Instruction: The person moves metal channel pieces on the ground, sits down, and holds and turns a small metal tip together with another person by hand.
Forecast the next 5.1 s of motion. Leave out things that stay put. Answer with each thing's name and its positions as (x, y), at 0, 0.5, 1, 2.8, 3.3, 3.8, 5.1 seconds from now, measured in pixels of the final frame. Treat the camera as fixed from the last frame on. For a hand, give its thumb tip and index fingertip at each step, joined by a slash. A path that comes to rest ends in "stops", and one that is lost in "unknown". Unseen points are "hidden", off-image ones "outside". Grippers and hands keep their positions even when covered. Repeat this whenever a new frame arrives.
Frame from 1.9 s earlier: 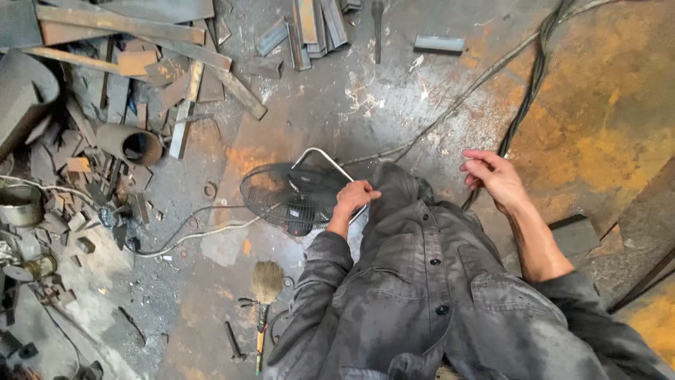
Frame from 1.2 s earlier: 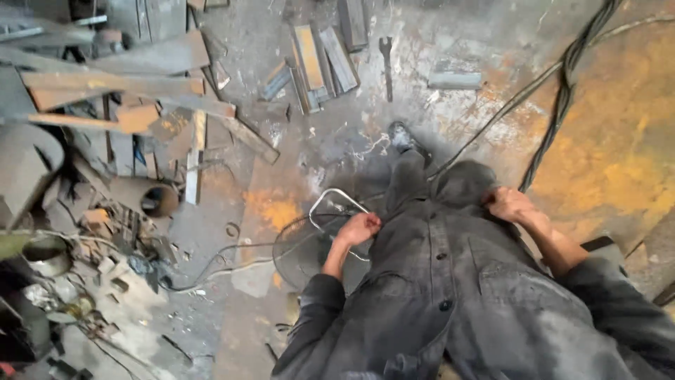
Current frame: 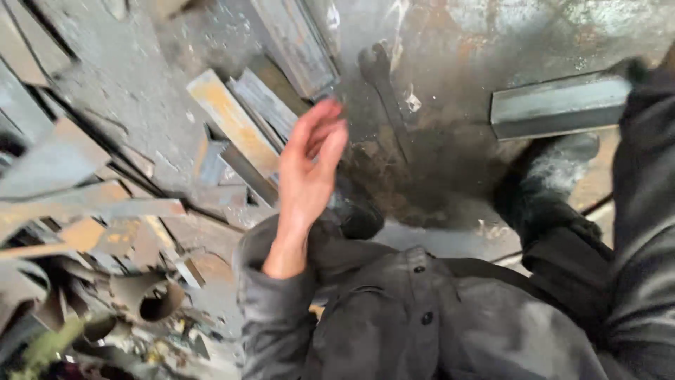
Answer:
shiny metal stool of three joined channels: hidden (508, 99) (478, 168) hidden hidden (430, 271) (430, 271)
left hand: (344, 137)/(335, 107) (457, 96)/(456, 57) (437, 89)/(427, 65) unknown

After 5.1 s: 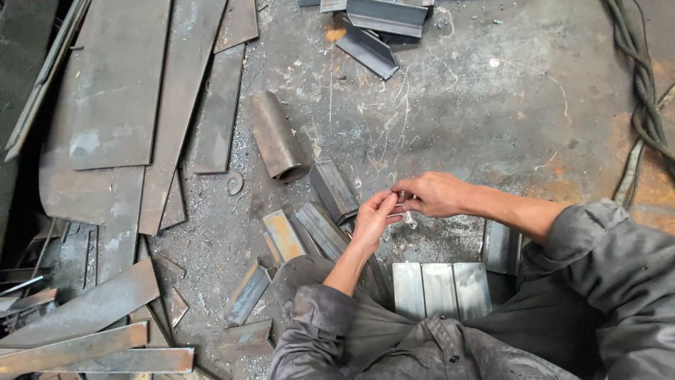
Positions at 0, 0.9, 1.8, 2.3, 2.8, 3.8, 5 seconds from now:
left hand: (392, 195)/(399, 193) (378, 190)/(386, 164) (397, 194)/(407, 193) (396, 193)/(407, 203) (400, 199)/(398, 186) (403, 201)/(400, 196) (394, 188)/(402, 196)
right hand: (403, 209)/(394, 193) (391, 212)/(374, 190) (403, 220)/(389, 208) (399, 196)/(393, 207) (407, 204)/(400, 186) (412, 205)/(406, 190) (399, 206)/(384, 178)

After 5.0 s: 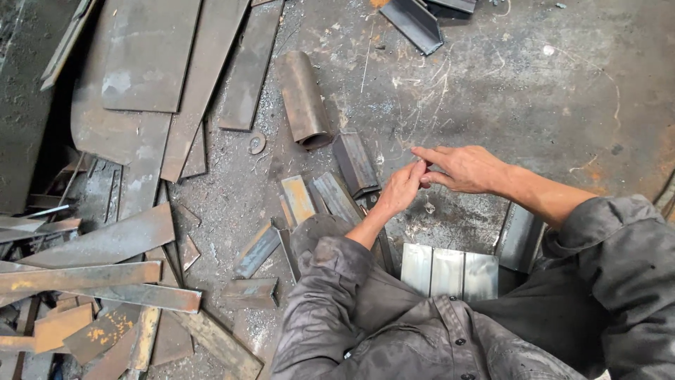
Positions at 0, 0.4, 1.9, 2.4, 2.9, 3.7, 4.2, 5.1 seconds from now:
small brass nozzle tip: hidden hidden hidden (364, 217) hidden hidden (421, 192) (408, 179)
left hand: (422, 162)/(427, 173) (435, 178)/(438, 174) unknown
right hand: (425, 180)/(414, 149) (436, 176)/(427, 162) unknown

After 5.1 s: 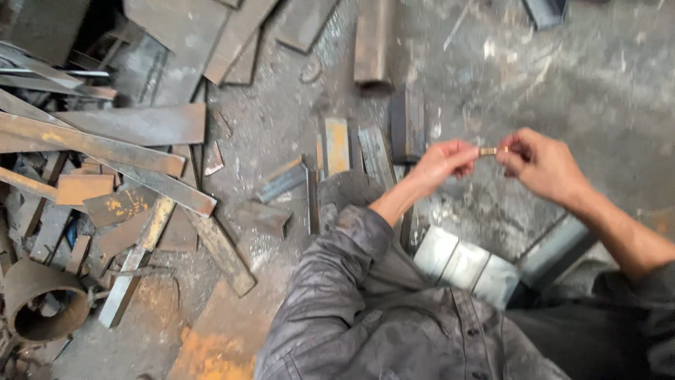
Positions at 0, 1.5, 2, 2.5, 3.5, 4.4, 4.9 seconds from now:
small brass nozzle tip: (488, 152) hidden (520, 160) (499, 150) stops
left hand: (472, 150)/(475, 157) (489, 161)/(493, 172) (492, 157)/(498, 167) (486, 149)/(494, 151) (480, 142)/(484, 147) (483, 144)/(487, 152) (484, 144)/(486, 155)
right hand: (499, 156)/(503, 152) (528, 166)/(534, 172) (542, 178)/(542, 179) (517, 159)/(518, 169) (508, 143)/(509, 137) (512, 142)/(509, 146) (514, 145)/(510, 142)

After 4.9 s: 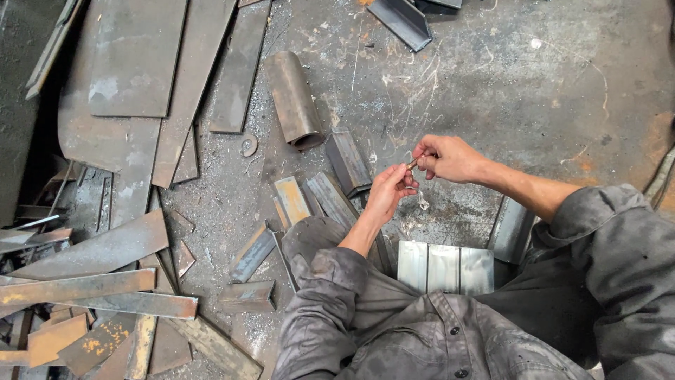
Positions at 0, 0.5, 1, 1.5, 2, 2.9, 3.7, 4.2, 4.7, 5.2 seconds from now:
right hand: (421, 159)/(418, 157) (420, 154)/(418, 156) (423, 157)/(423, 156) (418, 156)/(423, 154) (421, 159)/(428, 161) (422, 156)/(430, 164) (428, 159)/(428, 156) stops

